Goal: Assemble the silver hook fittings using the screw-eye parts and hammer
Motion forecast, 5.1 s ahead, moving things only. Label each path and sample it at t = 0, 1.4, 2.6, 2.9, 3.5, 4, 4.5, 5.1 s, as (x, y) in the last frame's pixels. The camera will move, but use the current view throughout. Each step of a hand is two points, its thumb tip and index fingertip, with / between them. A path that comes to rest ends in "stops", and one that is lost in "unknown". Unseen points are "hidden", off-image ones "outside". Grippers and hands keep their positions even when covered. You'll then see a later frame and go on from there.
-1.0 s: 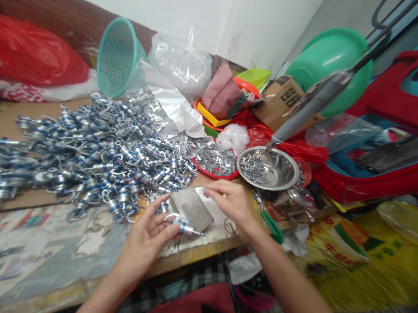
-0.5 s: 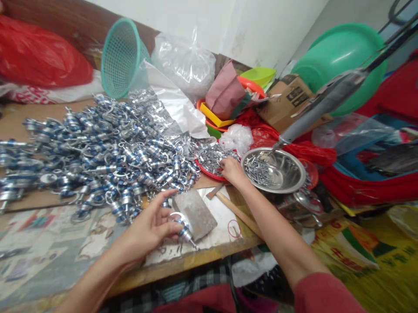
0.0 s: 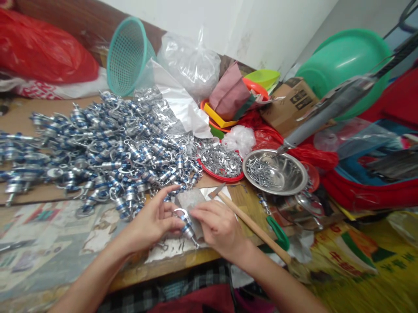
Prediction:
wooden-handled hammer: (248, 221) (239, 226) (244, 214) stops
silver hook fitting with blue bands: (187, 229) (188, 229) (197, 225) (197, 225) (195, 223) (199, 224) (191, 224) (189, 232)
left hand: (186, 221)/(180, 188) (188, 221)/(180, 188) (188, 224)/(195, 222) (188, 224)/(195, 221) (190, 224)/(198, 215) (193, 224)/(198, 222) (193, 228)/(187, 204) (190, 223)/(182, 193)
right hand: (201, 215)/(187, 218) (238, 238)/(217, 221) (218, 171)/(216, 167) (221, 167)/(218, 168) (204, 223)/(202, 227) (210, 236)/(198, 232) (196, 236)/(193, 231) (218, 168)/(213, 159)

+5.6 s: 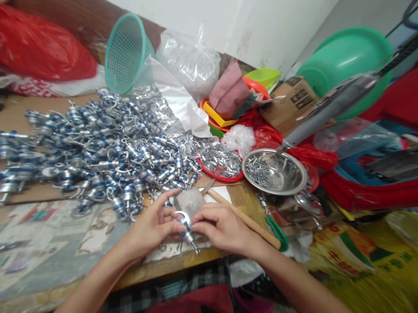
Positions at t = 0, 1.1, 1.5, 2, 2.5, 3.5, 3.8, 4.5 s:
wooden-handled hammer: (243, 217) (242, 218) (245, 216) (243, 252) (246, 221) stops
silver hook fitting with blue bands: (187, 233) (187, 232) (187, 232) (186, 233) (192, 227) (187, 219) (191, 225) (186, 227)
left hand: (186, 225)/(181, 192) (186, 226)/(181, 194) (186, 227)/(181, 194) (187, 226)/(180, 194) (189, 223)/(190, 223) (188, 223)/(190, 207) (188, 221)/(192, 222) (189, 229)/(180, 203)
right hand: (195, 224)/(192, 228) (215, 202)/(209, 192) (239, 216)/(234, 205) (239, 246)/(224, 224) (225, 174)/(221, 173) (194, 221)/(187, 222) (199, 235)/(192, 224) (207, 205)/(201, 204)

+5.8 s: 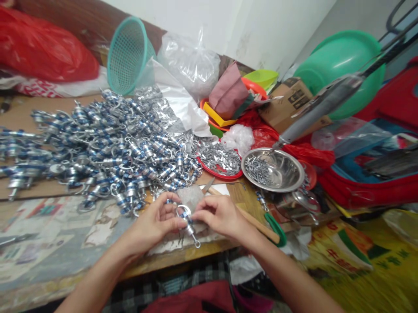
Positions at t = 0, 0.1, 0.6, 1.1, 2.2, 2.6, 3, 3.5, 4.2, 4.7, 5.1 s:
wooden-handled hammer: (244, 214) (244, 214) (244, 214) (248, 211) (243, 205) stops
silver hook fitting with blue bands: (189, 225) (188, 225) (189, 225) (188, 225) (15, 215) stops
silver hook fitting with blue bands: hidden hidden hidden hidden (147, 234) (146, 231) (196, 221) (195, 221) (188, 215) (196, 222) (193, 223)
right hand: (193, 214)/(194, 218) (191, 215)/(195, 219) (210, 197)/(203, 197) (239, 216)/(232, 196) (228, 168)/(225, 163) (217, 161)/(216, 161) (220, 166)/(220, 163) (225, 165)/(223, 163) (199, 214)/(194, 202) (212, 229)/(199, 228) (204, 228)/(197, 224)

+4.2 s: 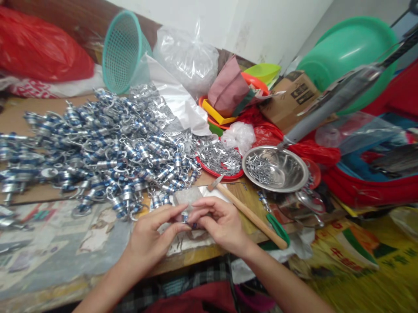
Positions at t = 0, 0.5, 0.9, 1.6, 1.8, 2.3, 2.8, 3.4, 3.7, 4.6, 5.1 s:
silver hook fitting with blue bands: (187, 217) (195, 225) (192, 226) (189, 225) (186, 228) (186, 232) (186, 228) stops
gray metal anvil block: (190, 199) (190, 199) (190, 199) (190, 199) (190, 199) (190, 199) (190, 199) (190, 199) (190, 199) (191, 204) (195, 209)
left hand: (185, 223)/(190, 211) (188, 224)/(192, 223) (185, 227)/(191, 229) (184, 224)/(179, 204) (186, 223)/(182, 200) (185, 228)/(178, 204) (182, 225)/(172, 204) stops
right hand: (197, 218)/(191, 206) (210, 235)/(196, 235) (202, 234)/(194, 230) (209, 190)/(204, 190) (224, 166)/(217, 160) (205, 194)/(199, 195) (197, 225)/(188, 226) (185, 215)/(179, 217) (184, 214)/(180, 216) (196, 211)/(200, 194) (196, 220)/(184, 217)

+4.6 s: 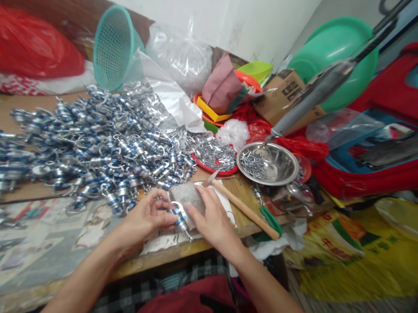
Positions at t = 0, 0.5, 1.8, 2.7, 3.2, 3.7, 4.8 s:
wooden-handled hammer: (243, 207) (243, 207) (239, 209) (232, 231) (233, 200) stops
silver hook fitting with blue bands: (182, 223) (182, 221) (181, 223) (181, 223) (182, 219) (190, 217) (184, 220)
left hand: (180, 217)/(169, 199) (180, 216)/(169, 200) (180, 217)/(168, 202) (181, 215)/(170, 199) (179, 217)/(180, 216) (182, 214)/(187, 212) (182, 212)/(182, 217)
right hand: (192, 204)/(195, 188) (192, 213)/(180, 210) (229, 211)/(223, 193) (225, 226)/(213, 207) (223, 169)/(217, 166) (213, 168)/(210, 171) (201, 224)/(185, 221)

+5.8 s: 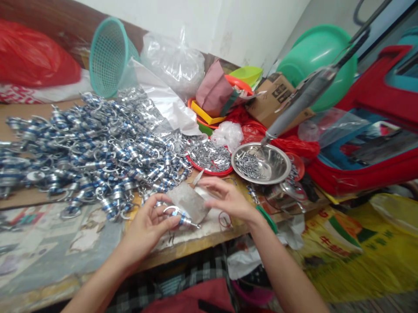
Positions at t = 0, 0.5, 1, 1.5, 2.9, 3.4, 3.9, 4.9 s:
left hand: (182, 215)/(172, 203) (181, 215)/(167, 202) (181, 214)/(170, 202) (181, 214)/(170, 203) (182, 215)/(170, 202) (181, 214)/(171, 202) (183, 214)/(166, 204) (181, 212)/(185, 211)
right hand: (202, 201)/(198, 182) (214, 168)/(212, 166) (215, 168)/(213, 168) (208, 166)/(205, 165) (188, 212)/(178, 216) (204, 205)/(190, 202) (222, 206)/(213, 186) (216, 169)/(213, 166)

